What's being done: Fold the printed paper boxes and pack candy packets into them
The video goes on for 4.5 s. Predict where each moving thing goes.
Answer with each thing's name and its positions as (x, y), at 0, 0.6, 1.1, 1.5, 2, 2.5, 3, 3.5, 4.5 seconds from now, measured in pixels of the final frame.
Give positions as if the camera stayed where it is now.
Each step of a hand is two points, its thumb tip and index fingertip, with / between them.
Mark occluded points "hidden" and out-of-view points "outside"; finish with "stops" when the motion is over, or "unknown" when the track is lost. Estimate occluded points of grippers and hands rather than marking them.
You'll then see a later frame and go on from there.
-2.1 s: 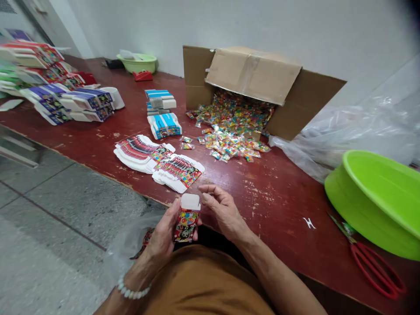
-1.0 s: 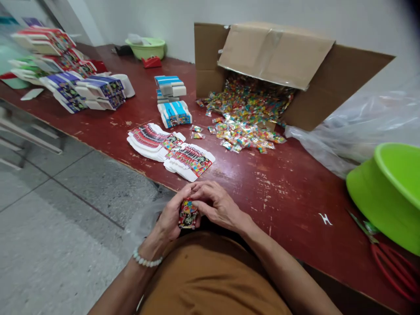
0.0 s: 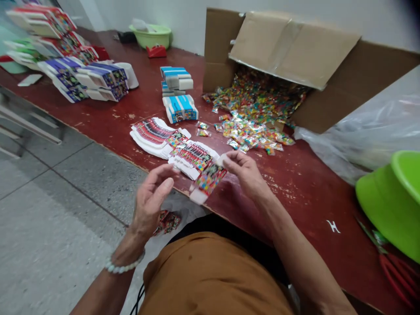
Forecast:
red printed paper box: (209, 179) (200, 208) (212, 197) (206, 211) (203, 211) (207, 210) (205, 228) (205, 222) (205, 209)
clear candy packet: hidden hidden hidden hidden hidden hidden hidden (228, 159) (208, 191)
left hand: (174, 177)/(175, 165) (214, 206)/(212, 207) (212, 200)/(189, 175) (202, 193)/(201, 193) (204, 186)/(210, 201) (204, 185)/(213, 193) (202, 215)/(199, 209) unknown
right hand: (222, 158)/(222, 159) (209, 196)/(201, 179) (212, 184)/(212, 174) (209, 189)/(211, 188) (205, 190)/(203, 193) (208, 193)/(205, 196) (230, 150)/(234, 138) (234, 156)/(232, 155) (209, 187)/(208, 184)

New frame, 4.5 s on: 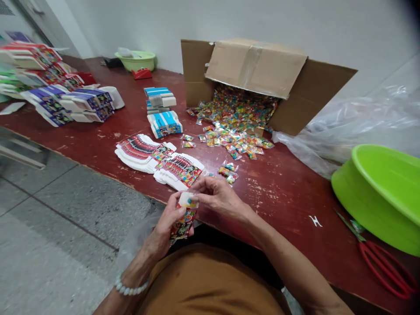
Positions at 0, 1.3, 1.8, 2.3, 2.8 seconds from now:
red printed paper box: (184, 220) (182, 225) (166, 232) hidden hidden
red printed paper box: hidden (190, 176) (190, 176) (190, 174) (182, 218)
left hand: (188, 206)/(189, 194) (180, 193)/(198, 192) (169, 209)/(172, 202) (159, 204)/(156, 195) (190, 221)/(202, 215)
right hand: (191, 198)/(190, 195) (185, 205)/(184, 212) (188, 182)/(192, 170) (196, 168)/(203, 161) (185, 188)/(188, 188)

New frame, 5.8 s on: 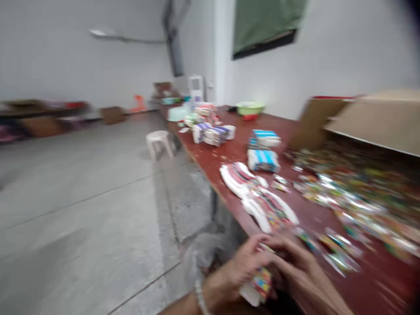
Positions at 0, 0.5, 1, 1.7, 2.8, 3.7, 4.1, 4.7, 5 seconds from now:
red printed paper box: (260, 280) (232, 278) (260, 252) (273, 255) (273, 258) (269, 259) (252, 254) hidden hidden
red printed paper box: hidden hidden hidden hidden (292, 217) (292, 217) (292, 217) (288, 211) (298, 259)
clear candy packet: (341, 242) (341, 242) (335, 231) (284, 248) hidden hidden hidden hidden hidden
left hand: (278, 258)/(278, 246) (236, 284)/(232, 275) (273, 261)/(270, 248) (279, 270)/(283, 243) (274, 221)/(287, 231) (276, 235)/(285, 238) (262, 237)/(261, 231) (263, 218)/(252, 200) (305, 267)/(314, 275)

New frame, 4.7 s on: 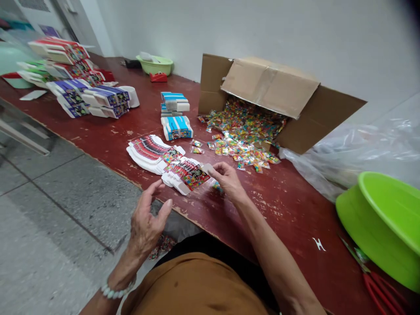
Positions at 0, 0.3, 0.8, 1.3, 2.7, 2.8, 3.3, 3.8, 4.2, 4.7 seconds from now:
red printed paper box: (196, 178) (192, 230) (188, 217) (194, 223) (191, 225) (190, 226) (195, 245) (174, 237) (190, 231) (187, 237)
clear candy packet: (239, 194) (239, 194) (239, 194) (239, 194) (239, 194) (239, 194) (239, 191) (222, 199) (192, 221) hidden
left hand: (170, 198)/(160, 182) (200, 231)/(213, 227) (205, 216)/(202, 216) (195, 212)/(187, 203) (189, 201)/(200, 211) (190, 201)/(197, 201) (195, 235)/(194, 229) (185, 248)/(181, 236) (208, 239)/(198, 218) (195, 214)/(194, 201)
right hand: (206, 169)/(209, 172) (198, 198)/(199, 196) (193, 205)/(192, 207) (196, 201)/(197, 203) (195, 206)/(195, 210) (193, 211)/(195, 216) (231, 191)/(233, 180) (224, 197)/(225, 198) (192, 218)/(194, 221) (193, 220)/(194, 219)

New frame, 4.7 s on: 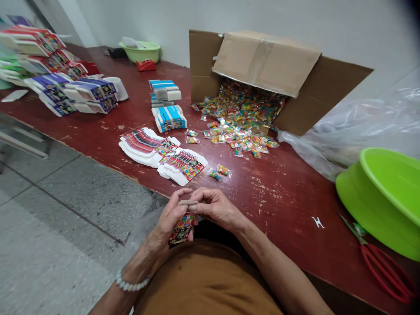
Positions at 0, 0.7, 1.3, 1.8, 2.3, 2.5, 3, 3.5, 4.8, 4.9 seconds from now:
red printed paper box: hidden (194, 170) (192, 169) (184, 200) (177, 205) (184, 197) (187, 212) (183, 216) (177, 244) (172, 250)
left hand: (190, 203)/(191, 191) (179, 193)/(196, 192) (160, 205)/(153, 197) (181, 201)/(190, 192) (194, 207)/(193, 210) (199, 203)/(194, 197) (185, 199)/(182, 192) (183, 194)/(189, 196) (178, 248)/(174, 243) (172, 259)/(171, 248)
right hand: (188, 209)/(190, 208) (182, 210)/(184, 215) (191, 168)/(202, 160) (191, 175)/(192, 177) (186, 204)/(182, 186) (191, 192)/(190, 191) (190, 190)/(193, 194) (186, 195)/(186, 196) (227, 172)/(231, 172) (228, 169)/(231, 170)

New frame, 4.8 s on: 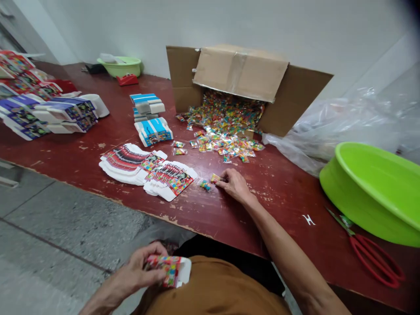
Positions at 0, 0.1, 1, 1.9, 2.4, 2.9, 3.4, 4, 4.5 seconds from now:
red printed paper box: (167, 271) (163, 280) (170, 248) (167, 251) (163, 250) hidden hidden hidden hidden
red printed paper box: hidden hidden hidden hidden (179, 186) (181, 184) (167, 233) (165, 226) (170, 237)
left hand: (170, 275)/(166, 269) (163, 290)/(164, 275) (170, 220)/(182, 209) (159, 214)/(180, 208) (165, 223)/(175, 212) (151, 225)/(149, 217) (173, 230)/(189, 222) (188, 224)/(186, 221) (175, 224)/(163, 214)
right hand: (217, 182)/(220, 181) (217, 179)/(220, 179) (174, 227)/(176, 213) (162, 235)/(167, 235) (164, 243)/(163, 235) (183, 180)/(194, 174) (177, 202)/(182, 200) (169, 218)/(172, 219) (171, 213)/(176, 212)

